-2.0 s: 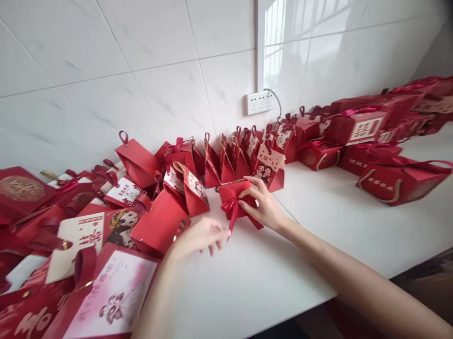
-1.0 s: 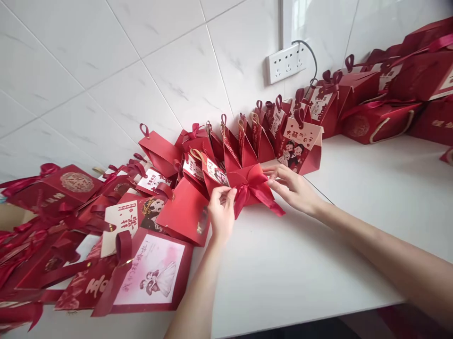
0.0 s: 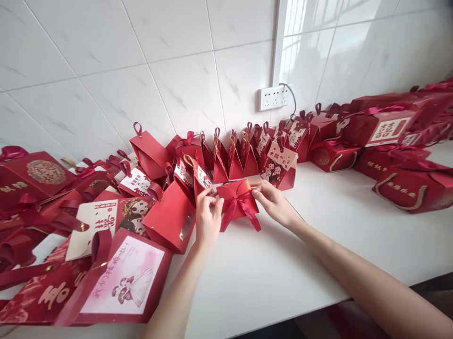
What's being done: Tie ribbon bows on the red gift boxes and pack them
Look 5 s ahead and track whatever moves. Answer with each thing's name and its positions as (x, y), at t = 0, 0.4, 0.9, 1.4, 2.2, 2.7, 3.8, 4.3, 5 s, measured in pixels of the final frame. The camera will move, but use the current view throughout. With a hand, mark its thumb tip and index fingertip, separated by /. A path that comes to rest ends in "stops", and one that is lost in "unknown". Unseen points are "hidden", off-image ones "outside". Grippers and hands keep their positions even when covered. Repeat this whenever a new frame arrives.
small red gift box with ribbon bow: (236, 201) (237, 199) (235, 196) (237, 202) (237, 194) (243, 189) (239, 193) (237, 200) (237, 197)
left hand: (220, 197)/(218, 205) (219, 196)/(217, 205) (220, 196)/(219, 199) (220, 196)/(218, 202) (228, 198)/(221, 206) (244, 208)/(238, 218) (233, 209)/(228, 215) (252, 228)/(249, 235) (223, 204)/(219, 205)
right hand: (254, 186)/(257, 198) (247, 219)/(246, 178) (248, 213)/(246, 181) (249, 217)/(245, 175) (245, 214)/(247, 174) (246, 207)/(256, 169) (241, 219)/(256, 173) (240, 234)/(260, 179) (243, 218)/(256, 177)

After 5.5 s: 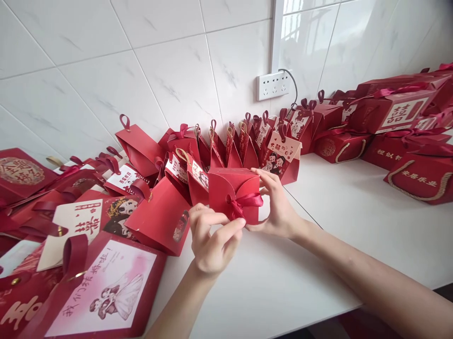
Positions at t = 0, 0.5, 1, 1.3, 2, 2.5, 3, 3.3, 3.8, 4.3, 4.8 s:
small red gift box with ribbon bow: (234, 196) (241, 208) (244, 216) (243, 215) (242, 215) (243, 216) (242, 214) (242, 215) (238, 205) (239, 219) (240, 211)
left hand: (232, 219)/(243, 223) (238, 232)/(247, 242) (244, 245)/(252, 255) (243, 242)/(250, 255) (247, 243)/(254, 254) (246, 243)/(253, 253) (247, 241)/(252, 253) (248, 243)/(252, 251) (226, 218)/(211, 203) (216, 207)/(218, 211) (222, 202)/(224, 206)
right hand: (241, 223)/(255, 171) (244, 240)/(265, 175) (245, 256)/(267, 177) (244, 255)/(266, 178) (245, 255)/(264, 177) (244, 254)/(263, 178) (245, 255)/(264, 177) (246, 254)/(263, 176) (243, 229)/(265, 176) (250, 236)/(238, 186) (260, 218)/(239, 193)

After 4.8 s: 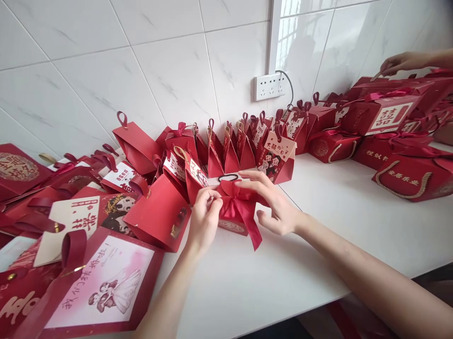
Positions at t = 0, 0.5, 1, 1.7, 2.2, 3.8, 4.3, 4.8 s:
small red gift box with ribbon bow: (236, 207) (243, 213) (241, 214) (243, 215) (244, 211) hidden (240, 178) (230, 193)
left hand: (219, 198)/(220, 203) (228, 203)/(228, 200) (227, 203)/(229, 195) (229, 206)/(232, 199) (229, 202)/(230, 195) (200, 187)/(219, 182) (200, 185)/(210, 179) (205, 188)/(209, 188)
right hand: (255, 213)/(235, 189) (250, 211)/(256, 213) (256, 210)/(242, 214) (253, 211)/(241, 217) (244, 212)/(238, 186) unknown

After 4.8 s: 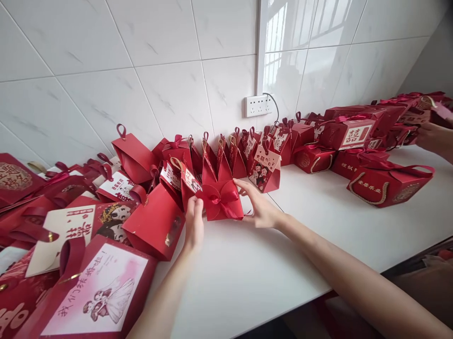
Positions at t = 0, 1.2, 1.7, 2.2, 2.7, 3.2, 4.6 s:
small red gift box with ribbon bow: (223, 201) (227, 189) (232, 183) (227, 194) (226, 202) (230, 200) (241, 212)
cartoon couple gift box with gold handle: hidden hidden hidden (29, 238) (29, 238) (29, 238) (149, 195)
left hand: (201, 196)/(204, 196) (211, 199)/(209, 198) (224, 215)/(224, 220) unknown
right hand: (237, 217)/(232, 181) (236, 210)/(246, 170) (237, 202)/(251, 167) (238, 214)/(246, 174) (238, 224)/(234, 179) (239, 201)/(243, 176) (161, 228)/(191, 157)

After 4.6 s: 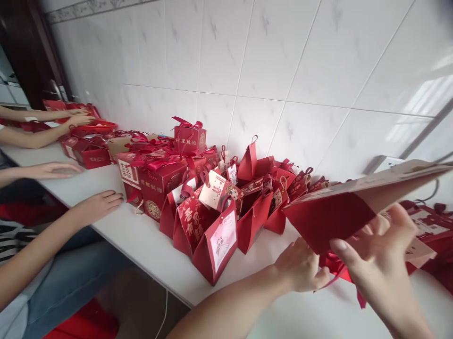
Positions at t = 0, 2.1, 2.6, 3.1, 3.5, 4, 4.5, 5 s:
small red gift box with ribbon bow: (341, 267) (335, 235) stops
cartoon couple gift box with gold handle: (354, 207) hidden hidden hidden hidden outside outside outside
left hand: (335, 271)/(343, 246) outside (392, 288)/(381, 279) outside/(426, 332) (421, 317)/(410, 323) outside (383, 313)/(370, 332) (378, 306)/(367, 324)

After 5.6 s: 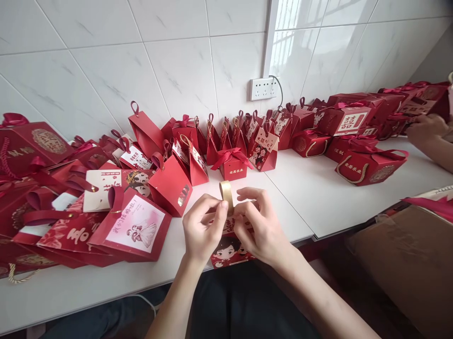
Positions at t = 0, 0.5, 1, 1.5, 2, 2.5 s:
left hand: (225, 202)/(224, 215) (226, 207)/(226, 218) (225, 203)/(226, 215) (225, 205)/(226, 216) (226, 209)/(223, 205) (227, 207)/(223, 206)
right hand: (241, 216)/(234, 220) (236, 217)/(237, 214) (232, 215)/(236, 209) (238, 215)/(237, 209) (239, 210)/(233, 205) (236, 209)/(231, 204)

